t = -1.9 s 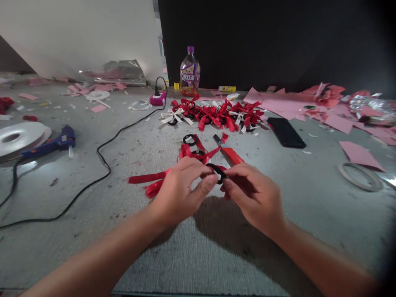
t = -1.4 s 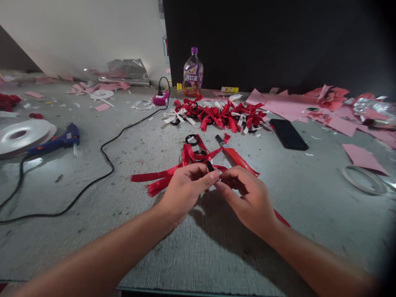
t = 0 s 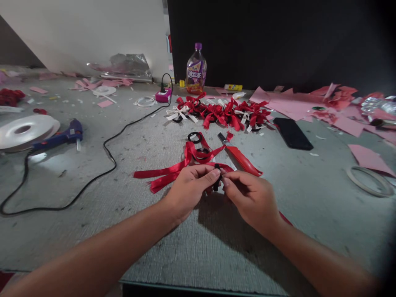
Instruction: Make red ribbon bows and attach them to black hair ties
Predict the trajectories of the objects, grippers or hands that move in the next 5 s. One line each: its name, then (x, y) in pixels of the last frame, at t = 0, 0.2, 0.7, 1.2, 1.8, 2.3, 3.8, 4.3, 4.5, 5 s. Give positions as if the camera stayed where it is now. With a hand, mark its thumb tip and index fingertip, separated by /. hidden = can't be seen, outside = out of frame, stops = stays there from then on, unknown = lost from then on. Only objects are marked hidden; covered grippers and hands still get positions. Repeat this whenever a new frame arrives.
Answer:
black hair tie: (217, 178) (218, 176) (217, 176) (219, 178) (221, 183) (222, 179) (223, 186) (225, 186) (220, 180) (217, 183)
left hand: (222, 171)/(223, 179) (226, 173)/(224, 179) (225, 174)/(218, 183) (223, 173)/(222, 183) (226, 178)/(221, 186) (224, 177)/(224, 186) (228, 186)/(225, 196) (230, 184)/(227, 194) (226, 177)/(223, 185) (222, 179)/(219, 189)
right hand: (223, 180)/(219, 183) (224, 179)/(221, 182) (226, 182)/(225, 186) (222, 188)/(220, 183) (223, 189)/(223, 185) (225, 186)/(224, 178) (227, 194)/(230, 200) (228, 191)/(231, 197) (221, 188)/(223, 183) (226, 186)/(220, 188)

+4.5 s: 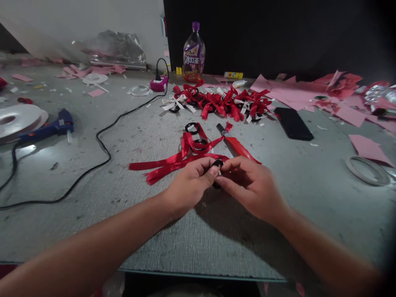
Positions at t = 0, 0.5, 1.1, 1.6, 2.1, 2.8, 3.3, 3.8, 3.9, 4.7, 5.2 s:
black hair tie: (217, 171) (214, 173) (216, 181) (214, 181) (215, 159) (221, 168) (226, 170) (220, 164) (221, 164) (256, 62) hidden
red utility knife: (236, 146) (236, 146) (236, 146) (236, 146) (236, 146) (236, 146) (236, 146) (236, 146) (236, 146) (236, 146) (240, 131)
left hand: (224, 167)/(221, 175) (220, 170)/(217, 180) (225, 176)/(221, 185) (225, 174)/(222, 184) (217, 163)/(215, 171) (205, 173)/(220, 181) (206, 175)/(224, 179) (207, 169)/(219, 175) (208, 169)/(220, 176) (264, 70)/(244, 91) unknown
right hand: (219, 178)/(221, 174) (224, 177)/(218, 179) (222, 180)/(223, 185) (224, 177)/(222, 183) (221, 176)/(218, 180) (217, 180)/(222, 191) (220, 177)/(224, 189) (220, 174)/(221, 186) (220, 175)/(221, 187) (264, 100)/(260, 126) (253, 139)/(248, 128)

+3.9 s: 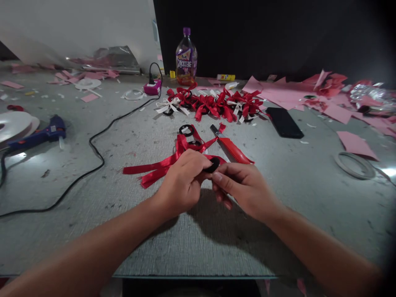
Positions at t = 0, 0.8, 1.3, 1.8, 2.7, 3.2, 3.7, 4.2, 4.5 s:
black hair tie: (212, 165) (236, 67) outside hidden outside outside outside outside outside
red utility knife: (231, 148) (231, 148) (233, 132) hidden (254, 7) (241, 17) (247, 6) (244, 1) (245, 13)
left hand: (200, 170)/(212, 176) (243, 74)/(227, 95) unknown
right hand: (211, 176)/(214, 187) (248, 102)/(247, 126) (245, 139)/(240, 129) unknown

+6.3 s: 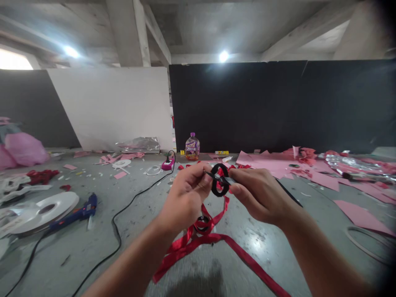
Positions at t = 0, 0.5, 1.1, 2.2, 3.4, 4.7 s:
black hair tie: (220, 180) (212, 174) (216, 179) (220, 182) (219, 172) (197, 168)
red utility knife: (231, 181) (251, 165) (247, 171) (246, 186) (239, 166) (217, 171)
left hand: (218, 178)/(217, 188) (208, 167)/(206, 181) (216, 171)/(215, 187) (209, 164)/(210, 154) (223, 175)/(221, 175) (205, 165)/(192, 164)
right hand: (226, 189)/(230, 194) (239, 174)/(250, 184) (225, 177)/(225, 189) (230, 180)/(219, 174) (224, 172)/(221, 177) (219, 178)/(218, 174)

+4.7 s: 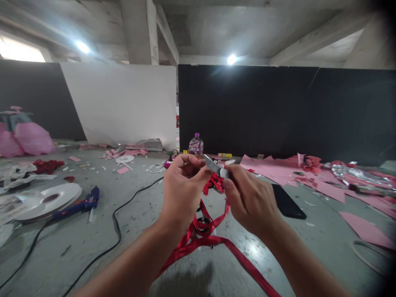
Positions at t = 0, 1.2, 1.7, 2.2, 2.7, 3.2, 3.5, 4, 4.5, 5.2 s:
black hair tie: (204, 168) (216, 166) (213, 174) (211, 184) (203, 190) (211, 179) (213, 177) (220, 174) (224, 181) (222, 179)
red utility knife: (223, 172) (225, 168) (235, 171) (236, 173) (222, 189) (235, 187) (238, 187) (241, 184) (250, 177) (252, 171)
left hand: (212, 166)/(199, 163) (215, 167)/(199, 166) (215, 171)/(205, 165) (211, 174)/(204, 164) (203, 171)/(200, 168) (188, 165)/(179, 178) (191, 167)/(193, 180) (224, 179)/(233, 170) (225, 191)/(225, 184) (217, 185)/(231, 186)
right hand: (225, 180)/(223, 176) (228, 173)/(233, 190) (228, 170)/(222, 181) (216, 178)/(215, 180) (200, 189)/(202, 184) (218, 178)/(221, 166) (223, 176)/(222, 162) (225, 171)/(227, 162) (226, 171)/(231, 167) (226, 176)/(227, 177)

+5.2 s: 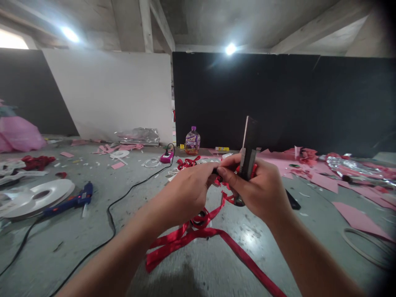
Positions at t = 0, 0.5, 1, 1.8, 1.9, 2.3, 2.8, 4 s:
black hair tie: (216, 172) (200, 160) (196, 164) (196, 168) (196, 168) (197, 167) (207, 163) (216, 164)
red utility knife: (247, 163) (228, 163) (224, 168) (225, 167) (225, 167) (226, 168) (227, 164) (234, 160)
left hand: (211, 178)/(225, 178) (208, 158)/(209, 159) (210, 159)/(214, 157) (209, 164)/(216, 169) (210, 164)/(217, 163) (209, 162)/(222, 158) (211, 161)/(218, 160) (211, 162)/(217, 156)
right hand: (220, 168)/(221, 169) (233, 164)/(231, 181) (222, 171)/(231, 182) (225, 171)/(231, 178) (225, 172)/(231, 178) (225, 172)/(231, 177) (225, 168)/(232, 175) (233, 161)/(237, 168)

